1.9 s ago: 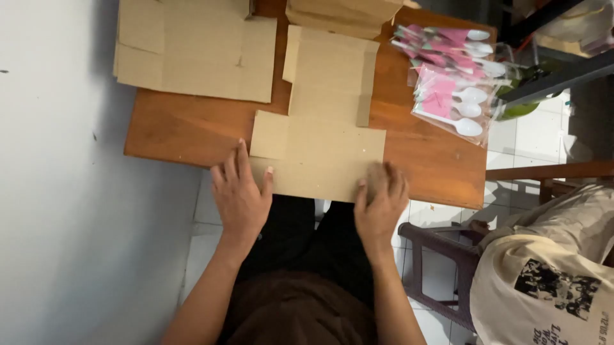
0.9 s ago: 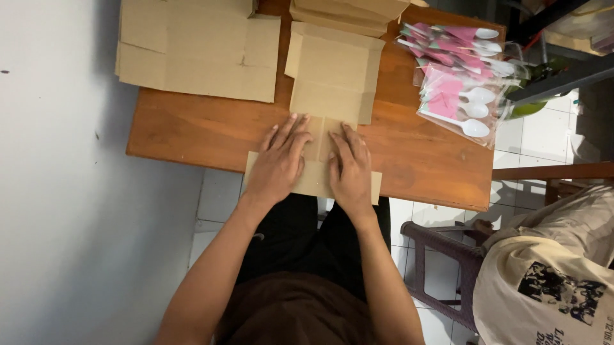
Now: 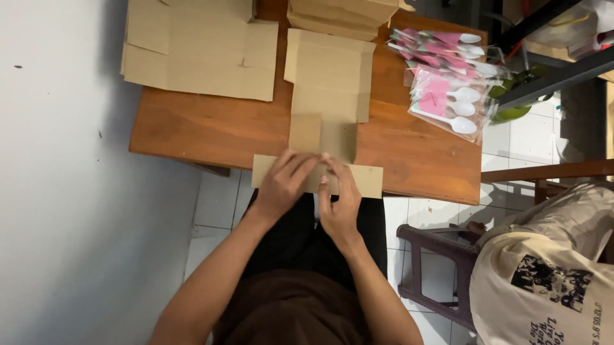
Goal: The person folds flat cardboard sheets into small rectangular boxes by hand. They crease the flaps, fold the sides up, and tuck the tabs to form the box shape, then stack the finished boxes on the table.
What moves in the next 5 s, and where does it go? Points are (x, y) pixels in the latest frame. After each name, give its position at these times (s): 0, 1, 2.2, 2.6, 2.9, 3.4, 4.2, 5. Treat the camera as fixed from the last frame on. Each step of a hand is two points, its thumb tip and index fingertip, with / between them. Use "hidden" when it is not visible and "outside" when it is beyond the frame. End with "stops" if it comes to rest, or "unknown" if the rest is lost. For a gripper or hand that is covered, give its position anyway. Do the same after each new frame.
flat brown cardboard box blank: (324, 118) (326, 114) (326, 121) (326, 129) (325, 130) (324, 141) (327, 140) (325, 136)
left hand: (314, 164)/(326, 158) (310, 123)/(294, 95) (312, 133)/(306, 114) (311, 139)/(313, 132) (311, 137)/(316, 126) (301, 113)/(302, 116) (314, 111)/(314, 94) (319, 106)/(317, 81)
right hand: (325, 175)/(326, 157) (366, 116)/(373, 100) (352, 127)/(351, 131) (345, 139)/(347, 145) (336, 135)/(338, 120) (354, 121)/(358, 127) (333, 124)/(340, 106) (363, 129)/(367, 121)

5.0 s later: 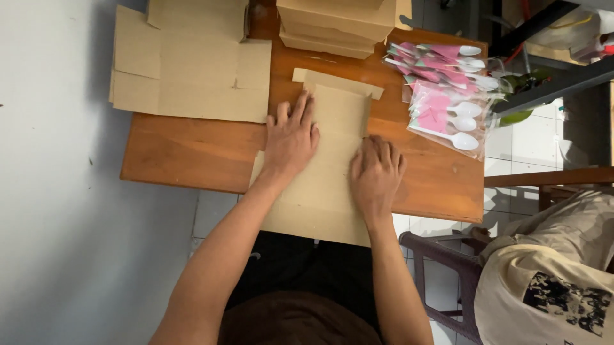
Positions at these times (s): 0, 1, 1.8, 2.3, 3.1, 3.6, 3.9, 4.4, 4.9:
left hand: (314, 128)/(312, 102) (331, 138)/(338, 128) (320, 101)/(317, 75) (317, 97)/(317, 70) (322, 101)/(325, 82) (325, 108)/(330, 82) (328, 107)/(323, 70) (325, 111)/(326, 90) (324, 123)/(314, 89)
right hand: (360, 151)/(364, 141) (334, 134)/(336, 133) (359, 102)/(374, 90) (353, 101)/(372, 80) (347, 100)/(356, 90) (338, 98)/(343, 83) (346, 92)/(353, 77) (333, 108)/(339, 89) (345, 122)/(363, 93)

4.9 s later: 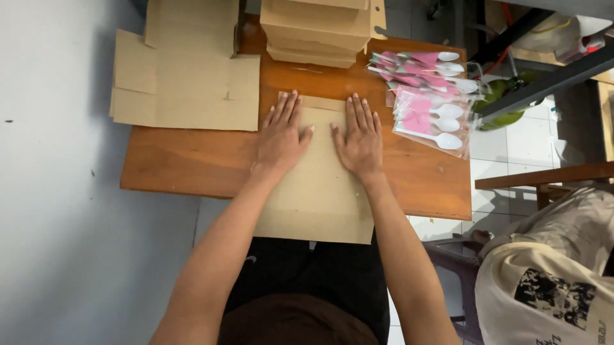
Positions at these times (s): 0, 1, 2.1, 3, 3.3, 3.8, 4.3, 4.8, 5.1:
flat brown cardboard box blank: (317, 171) (317, 192) (296, 146) stops
left hand: (312, 130)/(301, 99) (285, 254)/(288, 231) (273, 153)/(279, 133) (272, 150)/(280, 129) (272, 150)/(281, 128) (272, 151)/(281, 129) (272, 152)/(278, 131) stops
right hand: (333, 128)/(348, 100) (348, 126)/(350, 115) (369, 134)/(370, 127) (370, 134)/(371, 133) (366, 137)/(363, 123) (333, 124)/(335, 121) (357, 135)/(359, 122) (338, 130)/(345, 117) (319, 123)/(319, 102)

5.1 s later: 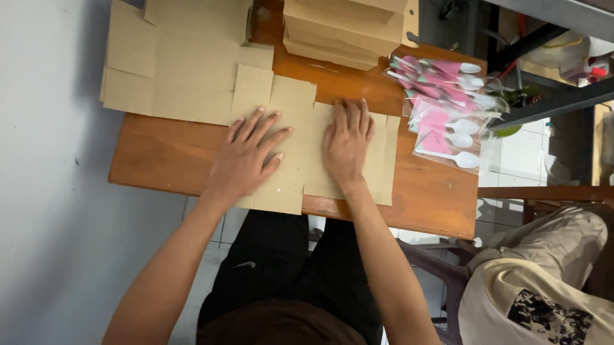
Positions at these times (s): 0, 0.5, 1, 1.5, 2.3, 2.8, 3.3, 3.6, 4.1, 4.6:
left hand: (281, 157)/(289, 134) (283, 154)/(290, 132) (284, 156)/(291, 134) (289, 129)/(295, 108) (285, 127)/(293, 121) (301, 149)/(307, 120) (274, 173)/(282, 158) (264, 121)/(276, 98) (247, 86)/(237, 54) (258, 130)/(264, 113)
right hand: (333, 126)/(336, 104) (318, 126)/(328, 100) (333, 140)/(334, 127) (333, 139)/(340, 124) (332, 135)/(338, 112) stops

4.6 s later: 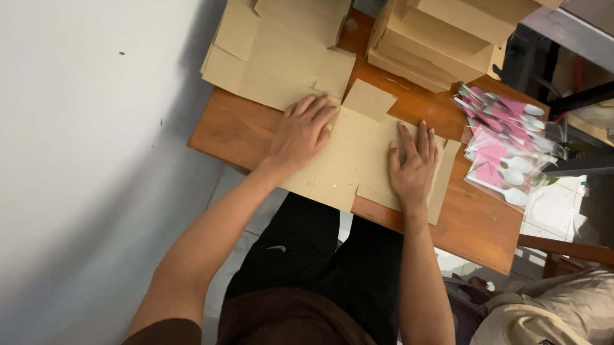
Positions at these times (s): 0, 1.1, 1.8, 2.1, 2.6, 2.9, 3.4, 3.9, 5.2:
left hand: (329, 126)/(336, 112) (305, 145)/(301, 126) (311, 147)/(312, 125) (344, 182)/(346, 157) (368, 141)/(366, 113) (361, 156)/(361, 124) (370, 256)/(383, 234) (306, 198)/(311, 156) (288, 132)/(309, 117)
right hand: (393, 144)/(400, 125) (395, 144)/(403, 126) (360, 142)/(366, 118) (373, 137)/(377, 115) (370, 141)/(387, 111) (370, 140)/(384, 111) (367, 141)/(377, 112) (362, 144)/(372, 119) (363, 141)/(369, 120)

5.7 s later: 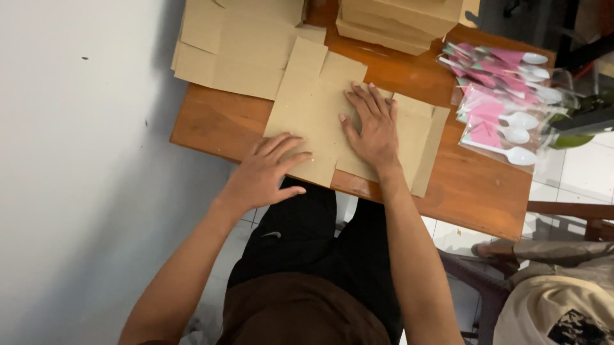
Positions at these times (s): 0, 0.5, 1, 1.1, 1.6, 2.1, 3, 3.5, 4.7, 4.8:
left hand: (306, 191)/(312, 156) (317, 149)/(317, 131) (349, 158)/(347, 120) (335, 137)/(342, 126) (329, 150)/(333, 121) (330, 154)/(338, 136) (330, 140)/(340, 130) (366, 161)/(368, 123) (363, 157)/(382, 177) (364, 157)/(385, 177)
right hand: (342, 117)/(346, 95) (358, 116)/(353, 104) (372, 109)/(365, 106) (372, 110)/(366, 107) (373, 117)/(368, 110) (354, 172)/(354, 157) (390, 186)/(396, 162) (379, 164)/(396, 146) (430, 177)/(432, 177) (427, 172)/(435, 172)

